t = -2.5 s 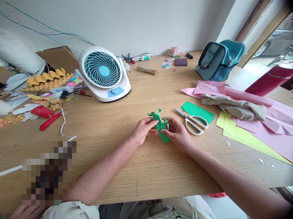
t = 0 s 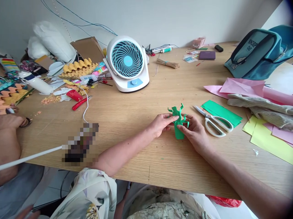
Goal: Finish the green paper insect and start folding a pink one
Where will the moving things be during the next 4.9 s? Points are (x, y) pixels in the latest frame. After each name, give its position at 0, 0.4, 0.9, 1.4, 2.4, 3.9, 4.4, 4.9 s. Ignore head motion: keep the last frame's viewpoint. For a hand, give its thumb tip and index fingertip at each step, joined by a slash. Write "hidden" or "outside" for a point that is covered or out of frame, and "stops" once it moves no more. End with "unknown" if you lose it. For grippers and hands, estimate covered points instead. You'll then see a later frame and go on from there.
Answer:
green paper insect: (178, 122) (177, 122) (175, 119) (178, 116) (171, 108) (166, 99) stops
left hand: (181, 117)/(179, 119) (181, 117)/(179, 120) (179, 114)/(177, 117) (179, 111)/(176, 116) (174, 118)/(167, 120) (166, 106)/(162, 108) (166, 105)/(161, 107) (167, 107)/(164, 103)
right hand: (178, 125)/(181, 116) (177, 126)/(180, 116) (178, 123)/(181, 117) (180, 120)/(183, 114) (186, 117)/(192, 109) (169, 105)/(172, 103) (175, 98)/(175, 95) (168, 95)/(164, 92)

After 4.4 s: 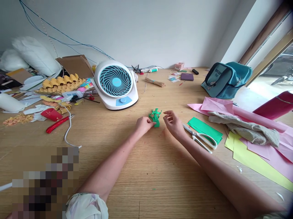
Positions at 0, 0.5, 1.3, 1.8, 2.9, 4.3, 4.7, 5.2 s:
green paper insect: (156, 117) (154, 117) (155, 119) (162, 120) (162, 119) (160, 122) (159, 120) (155, 115)
left hand: (156, 123)/(151, 126) (157, 125)/(153, 121) (154, 126)/(152, 121) (162, 122)/(160, 121) (163, 123)/(158, 113) (160, 125)/(159, 114) (159, 124)/(157, 119) (157, 120)/(154, 118)
right hand: (164, 117)/(163, 114) (157, 112)/(153, 110) (158, 116)/(158, 115) (167, 115)/(166, 114) (167, 112)/(165, 113) (161, 119)/(161, 116) (165, 113)/(163, 108) (165, 113)/(167, 112)

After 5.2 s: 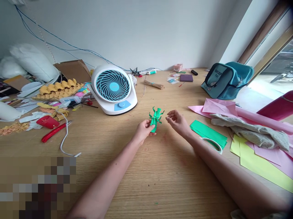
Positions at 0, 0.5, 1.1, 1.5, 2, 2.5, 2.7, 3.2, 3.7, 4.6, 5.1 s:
left hand: (157, 125)/(155, 123) (159, 123)/(156, 122) (156, 127)/(154, 124) (156, 127)/(155, 125) (162, 128)/(155, 125) (162, 129)/(156, 124) (160, 129)/(155, 123) (151, 129)/(153, 123) (148, 129)/(152, 122) (156, 124)/(156, 121) (158, 123)/(158, 120)
right hand: (165, 117)/(168, 116) (159, 125)/(163, 121) (162, 126)/(167, 121) (164, 127)/(167, 121) (166, 122)/(168, 119) (169, 118)/(168, 115) (167, 115)/(162, 110) (164, 120)/(157, 119) (162, 124)/(157, 121) (174, 121)/(169, 120) (173, 121)/(168, 119)

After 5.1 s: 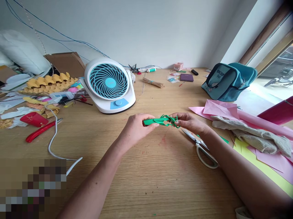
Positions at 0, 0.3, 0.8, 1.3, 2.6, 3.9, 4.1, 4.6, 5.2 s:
green paper insect: (162, 121) (161, 121) (162, 123) (162, 124) (155, 121) (156, 123) (156, 122) (154, 123) (156, 121)
left hand: (158, 125)/(158, 121) (158, 126)/(158, 123) (160, 126)/(159, 124) (159, 128)/(160, 124) (156, 119)/(150, 118) (156, 121)/(157, 117) (156, 120)/(156, 118) (155, 119)/(155, 115) (151, 114)/(152, 114)
right hand: (174, 123)/(168, 121) (175, 124)/(167, 121) (173, 126)/(165, 122) (171, 127)/(164, 121) (163, 129)/(161, 126) (157, 130)/(157, 123) (157, 129)/(158, 122) (158, 123)/(159, 119) (165, 120)/(164, 119)

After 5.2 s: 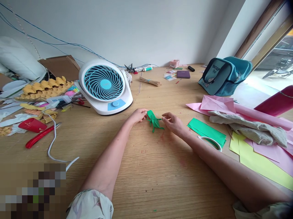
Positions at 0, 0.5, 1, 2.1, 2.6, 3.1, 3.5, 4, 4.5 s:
left hand: (149, 113)/(150, 113) (148, 124)/(146, 117) (146, 125)/(147, 118) (153, 129)/(150, 129) (152, 129)/(149, 129) (151, 131)/(149, 134) (195, 203)/(189, 202) (143, 135)/(143, 134) (144, 134)/(147, 128)
right hand: (162, 118)/(162, 117) (164, 121)/(160, 117) (161, 120)/(158, 119) (148, 114)/(153, 117) (152, 117)/(154, 118) (160, 115)/(161, 118) (164, 167)/(168, 175) (159, 131)/(157, 129) (155, 129)/(153, 127)

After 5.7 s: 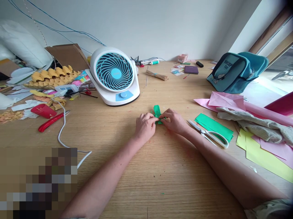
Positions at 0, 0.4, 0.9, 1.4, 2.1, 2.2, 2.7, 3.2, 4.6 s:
left hand: (153, 122)/(159, 121) (153, 124)/(160, 123) (152, 123)/(159, 122) (149, 121)/(156, 121) (177, 150)/(175, 152) (186, 162)/(184, 167) (190, 174)/(185, 180) (188, 170)/(185, 178) (180, 176)/(178, 195)
right hand: (162, 120)/(159, 119) (161, 122)/(158, 118) (160, 122)/(159, 116) (166, 112)/(163, 111) (176, 113)/(173, 114) (177, 128)/(174, 129) (174, 146)/(173, 146) (176, 146)/(174, 145) (181, 144)/(177, 144)

